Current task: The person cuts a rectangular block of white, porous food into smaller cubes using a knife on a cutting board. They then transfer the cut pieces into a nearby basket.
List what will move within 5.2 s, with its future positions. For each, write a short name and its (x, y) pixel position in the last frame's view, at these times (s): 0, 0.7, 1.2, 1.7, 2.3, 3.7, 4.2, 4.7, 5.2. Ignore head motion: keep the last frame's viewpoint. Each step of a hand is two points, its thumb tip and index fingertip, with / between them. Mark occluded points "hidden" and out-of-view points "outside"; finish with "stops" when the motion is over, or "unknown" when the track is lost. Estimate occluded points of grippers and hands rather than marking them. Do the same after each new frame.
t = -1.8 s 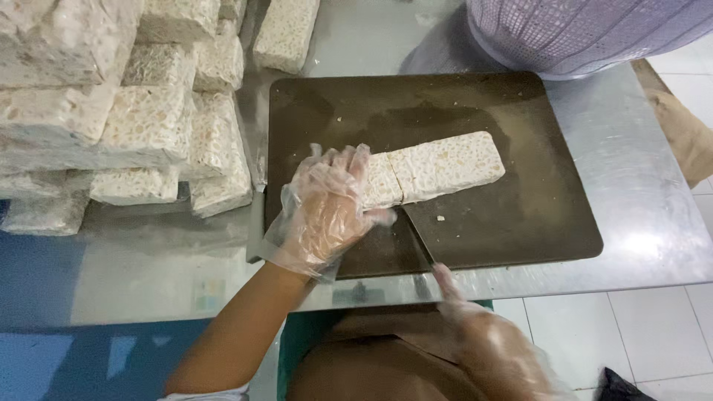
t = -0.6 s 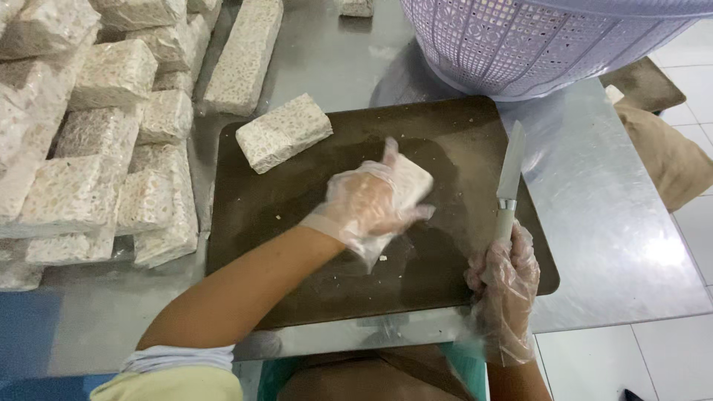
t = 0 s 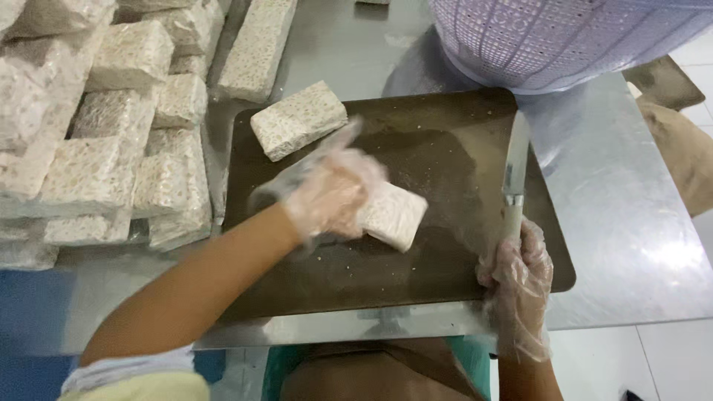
small kitchen knife: (515, 184) (404, 221) (408, 215) (412, 212) (388, 239) (390, 251) (391, 248) stops
white tempeh half-block: (373, 207) (332, 212) (325, 217) (317, 225) (323, 212) stops
left hand: (372, 216)/(374, 179) (327, 269)/(292, 181) (320, 267)/(293, 202) (321, 272)/(277, 207) (338, 236)/(333, 198) (339, 240)/(332, 206) (339, 240)/(331, 209) (338, 240)/(330, 208) (340, 240)/(329, 214)
right hand: (510, 238)/(503, 217) (426, 285)/(417, 243) (425, 261)/(430, 221) (428, 256)/(431, 219) (420, 313)/(402, 252) (407, 294)/(419, 293) (411, 284)/(422, 298) (423, 316)/(404, 267) (421, 303)/(420, 269)

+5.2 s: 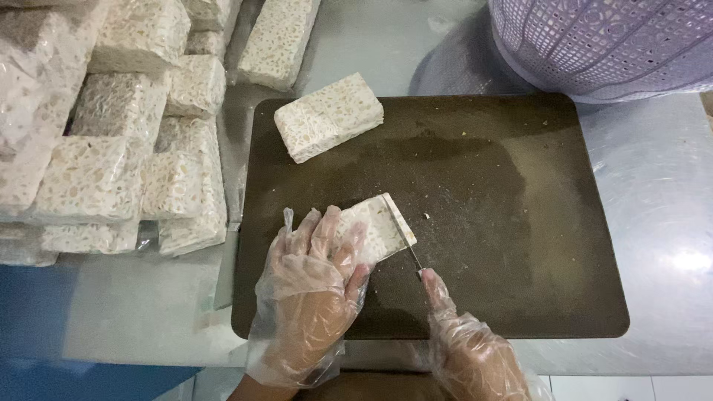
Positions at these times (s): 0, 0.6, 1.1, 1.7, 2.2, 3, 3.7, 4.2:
small kitchen knife: (413, 255) (411, 252) (407, 243) (409, 258) (405, 255) (406, 256) (396, 246) (405, 253)
white tempeh half-block: (356, 237) (355, 237) (353, 238) (341, 248) (343, 245) (337, 248) stops
left hand: (367, 265)/(355, 233) (365, 263)/(359, 222) (367, 265)/(356, 223) (337, 287)/(293, 228) (339, 285)/(296, 228) (335, 285)/(293, 228) stops
right hand: (446, 323)/(446, 285) (446, 325)/(453, 290) (443, 321)/(431, 263) (450, 331)/(437, 281) (445, 333)/(433, 279) (442, 334)/(437, 284) (429, 320)/(425, 277) (427, 328)/(428, 281)

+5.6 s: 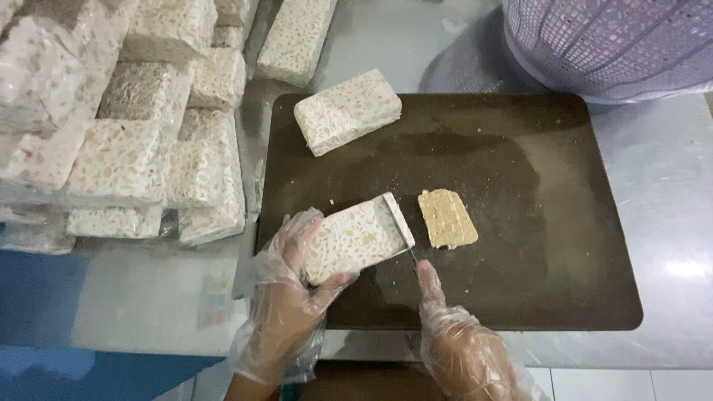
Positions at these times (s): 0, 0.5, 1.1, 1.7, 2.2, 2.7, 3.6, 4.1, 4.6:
small kitchen knife: (411, 251) (402, 240) (416, 252) (417, 255) (405, 253) (405, 253) (399, 242) (404, 255) (407, 254)
left hand: (352, 272)/(315, 216) (353, 273)/(315, 218) (346, 269)/(314, 219) (345, 270)/(312, 217) (346, 268)/(316, 218) (352, 266)/(317, 208) (377, 261)/(338, 196) (379, 260)/(338, 197) (361, 270)/(325, 209)
right hand: (442, 321)/(439, 278) (426, 318)/(421, 265) (442, 323)/(446, 297) (443, 319)/(462, 300) (494, 342)/(451, 302) (412, 299)/(433, 323) (416, 278)/(442, 309) (416, 312)/(430, 299) (423, 295)/(432, 323)

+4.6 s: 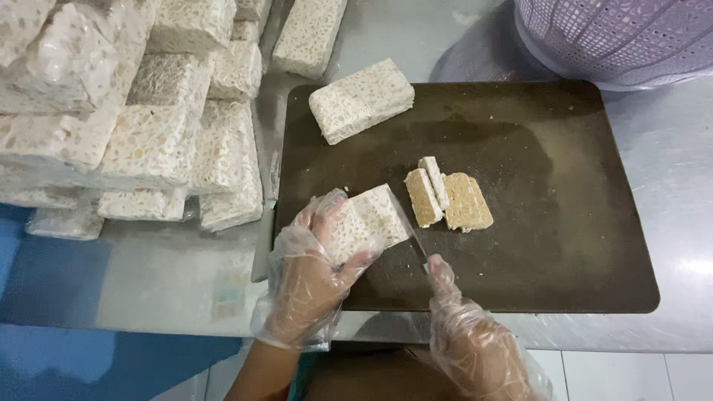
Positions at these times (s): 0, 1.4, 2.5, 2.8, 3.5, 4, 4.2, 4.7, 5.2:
small kitchen knife: (418, 245) (409, 249) (419, 261) (427, 230) (405, 251) (404, 249) (403, 249) (404, 258) (404, 250)
right hand: (434, 284)/(443, 313) (424, 267)/(451, 311) (444, 324)/(433, 269) (448, 287)/(456, 253) (429, 285)/(439, 312) (420, 269)/(444, 304) (415, 275)/(448, 311) (434, 326)/(432, 272) (423, 280)/(435, 321)

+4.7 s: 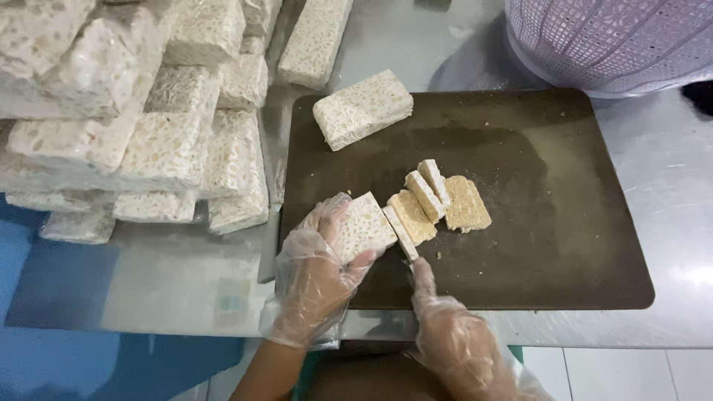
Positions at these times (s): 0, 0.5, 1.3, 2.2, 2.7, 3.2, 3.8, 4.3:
small kitchen knife: (407, 257) (406, 250) (400, 250) (418, 242) (494, 196) (398, 247) stops
left hand: (374, 254)/(347, 197) (371, 249)/(338, 204) (371, 252)/(338, 202) (370, 256)/(324, 200) (351, 245)/(331, 203) stops
right hand: (436, 322)/(433, 271) (425, 278)/(437, 319) (414, 282)/(440, 296) (438, 290)/(437, 258) (493, 247)/(516, 204) (430, 312)/(416, 268) (426, 318)/(410, 266) (415, 308)/(421, 283)

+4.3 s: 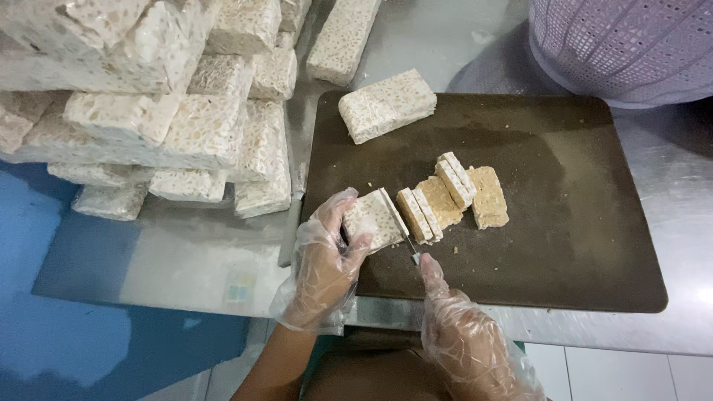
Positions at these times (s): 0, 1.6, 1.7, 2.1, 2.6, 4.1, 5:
small kitchen knife: (410, 245) (402, 249) (408, 256) (407, 251) (401, 250) (397, 250) (391, 245)
left hand: (373, 231)/(354, 196) (380, 241)/(353, 197) (377, 241)/(352, 199) (371, 241)/(349, 203) stops
right hand: (425, 304)/(432, 281) (444, 295)/(431, 263) (481, 308)/(450, 284) (425, 275)/(437, 320) (422, 281)/(438, 313) (412, 288)/(426, 303) (428, 313)/(412, 267)

